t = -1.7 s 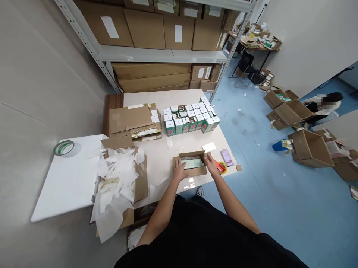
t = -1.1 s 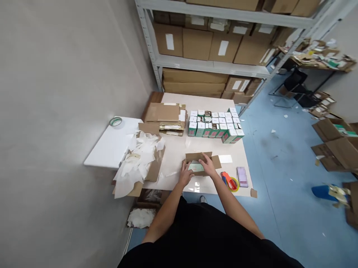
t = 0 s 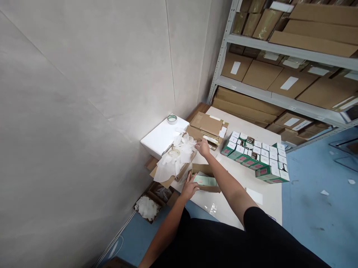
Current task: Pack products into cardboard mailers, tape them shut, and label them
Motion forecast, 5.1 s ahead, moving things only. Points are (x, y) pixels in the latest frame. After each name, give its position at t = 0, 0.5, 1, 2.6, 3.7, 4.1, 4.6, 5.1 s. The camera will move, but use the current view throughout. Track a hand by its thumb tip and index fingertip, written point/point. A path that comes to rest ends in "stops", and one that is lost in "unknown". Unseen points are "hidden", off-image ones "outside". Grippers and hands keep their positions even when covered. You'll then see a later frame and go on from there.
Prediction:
small cardboard mailer box: (205, 179) (207, 176) (224, 183) (231, 192) (228, 190) (228, 190) (229, 192) (231, 196)
orange and blue tape dispenser: (253, 224) (253, 224) (253, 224) (253, 224) (254, 219) (248, 217) (254, 203) (243, 198)
scrap of white packing paper: (194, 144) (202, 143) (228, 177) (231, 192) hidden hidden hidden hidden
left hand: (198, 188)/(198, 189) (199, 185)/(199, 186) (215, 190)/(215, 190) (222, 197)/(221, 189) (224, 205)/(226, 189) (224, 204)/(226, 188) (225, 206)/(226, 189) (230, 196)/(228, 186)
right hand: (196, 147)/(195, 147) (203, 146)/(201, 140) (234, 180)/(230, 176) (239, 209)/(239, 204) (254, 213)/(256, 208) (243, 220)/(248, 217) (256, 212)/(256, 204) (247, 211)/(245, 202)

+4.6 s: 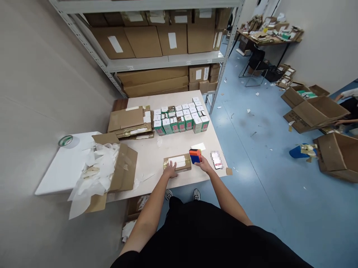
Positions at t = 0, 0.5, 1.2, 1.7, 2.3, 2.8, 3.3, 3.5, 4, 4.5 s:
orange and blue tape dispenser: (196, 156) (185, 160) (186, 159) (184, 160) (178, 162) (177, 161) (177, 161) (176, 161) (187, 159) (209, 157)
left hand: (178, 176)/(176, 163) (175, 167)/(173, 160) (184, 153)/(183, 154) (160, 156)/(162, 156) (160, 168)/(160, 168) (163, 167)/(163, 167) (161, 166)/(165, 168) (164, 164)/(166, 165) stops
right hand: (194, 162)/(194, 157) (186, 168)/(184, 162) (185, 166)/(184, 162) (183, 163)/(184, 161) (175, 164)/(178, 162) (172, 164)/(177, 161) (172, 163)/(177, 161) (170, 162)/(177, 159) (181, 161)/(188, 157) (205, 157)/(211, 156)

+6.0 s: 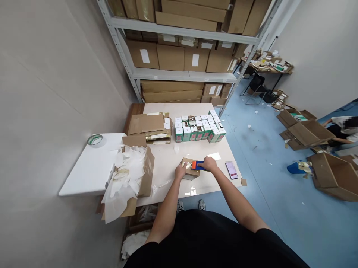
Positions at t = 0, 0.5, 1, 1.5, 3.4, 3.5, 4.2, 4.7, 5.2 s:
small cardboard mailer box: (191, 168) (199, 168) (194, 168) (185, 169) (191, 170) (190, 169) (187, 170) (195, 168) (194, 168)
orange and blue tape dispenser: (199, 165) (212, 168) (212, 171) (188, 167) (211, 169) (206, 168) (194, 167) (212, 165) (217, 168)
left hand: (186, 161)/(185, 161) (194, 162)/(193, 163) (188, 162)/(189, 163) (176, 160)/(173, 158) (179, 167)/(175, 167) (177, 167)/(171, 167) (183, 163)/(182, 163) (191, 163)/(188, 162) (191, 163)/(187, 162)
right hand: (198, 164)/(204, 163) (213, 166)/(220, 167) (212, 169)/(217, 171) (187, 167)/(193, 167) (211, 168)/(218, 170) (207, 167)/(213, 169) (193, 165)/(200, 165) (211, 165)/(218, 165) (215, 167)/(222, 168)

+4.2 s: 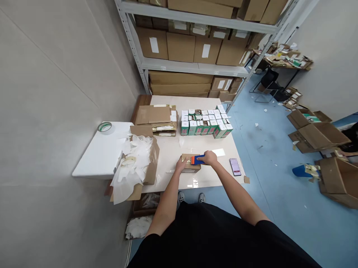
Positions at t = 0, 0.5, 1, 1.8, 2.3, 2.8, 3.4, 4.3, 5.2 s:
small cardboard mailer box: (191, 163) (198, 162) (197, 161) (195, 162) (197, 160) (195, 156) (196, 153) (195, 156) (195, 156)
orange and blue tape dispenser: (198, 160) (215, 160) (221, 163) (220, 169) stops
left hand: (187, 156)/(186, 156) (195, 157)/(192, 155) (195, 157)/(191, 155) (194, 157)/(190, 156) (195, 156)/(190, 153) (197, 171)/(193, 162) (204, 152)/(204, 146) (215, 151)/(212, 149) (221, 149)/(221, 149)
right hand: (197, 158)/(204, 159) (215, 159)/(222, 160) (219, 162)/(225, 163) (217, 167)/(216, 165) (209, 156)/(205, 157) unknown

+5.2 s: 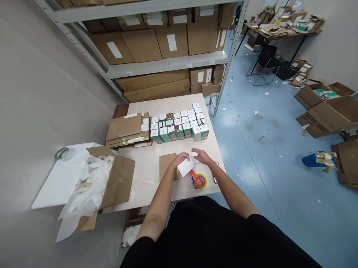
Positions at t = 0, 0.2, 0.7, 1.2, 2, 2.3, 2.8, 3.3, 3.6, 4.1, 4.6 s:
white shipping label: (185, 167) (183, 170) (197, 175) (194, 168) (177, 156) (176, 151) (175, 156) (173, 158) (175, 160) (180, 170) (179, 169)
left hand: (189, 161)/(189, 162) (187, 160)/(189, 162) (198, 173)/(195, 170) (193, 169)/(195, 168) (177, 149)/(176, 150) (171, 145)/(170, 144) (168, 150)/(167, 148) (167, 152)/(167, 150) (170, 152)/(163, 147) (183, 169)/(185, 166) (182, 169)/(182, 166)
right hand: (195, 157)/(191, 152) (191, 160)/(188, 159) (205, 165)/(203, 163) (198, 168)/(194, 164) (195, 154)/(192, 149) (189, 161)/(188, 160) (187, 164)/(187, 162) (186, 167)/(186, 166) (185, 167)/(186, 168) (183, 168)/(183, 168) (181, 168)/(180, 169)

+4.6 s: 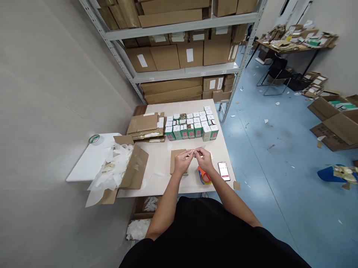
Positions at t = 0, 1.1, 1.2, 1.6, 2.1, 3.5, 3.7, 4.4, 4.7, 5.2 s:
white shipping label: (192, 153) (191, 153) (191, 153) (191, 151) (179, 152) (48, 216) (32, 259) outside outside (42, 227)
translucent label backing paper: hidden hidden hidden hidden (183, 152) (86, 193) (65, 232) (99, 229) (109, 228) hidden
left hand: (194, 153)/(194, 151) (194, 154)/(194, 152) (194, 153)/(194, 152) (190, 150)/(191, 146) (178, 152)/(182, 152) (41, 229)/(53, 224) outside/(43, 261) outside outside (57, 233)/(60, 231)
right hand: (194, 151)/(193, 153) (193, 152)/(194, 154) (193, 152)/(194, 154) (195, 151)/(195, 153) (187, 152)/(188, 155) (95, 186)/(105, 184) (69, 229)/(79, 224) unknown

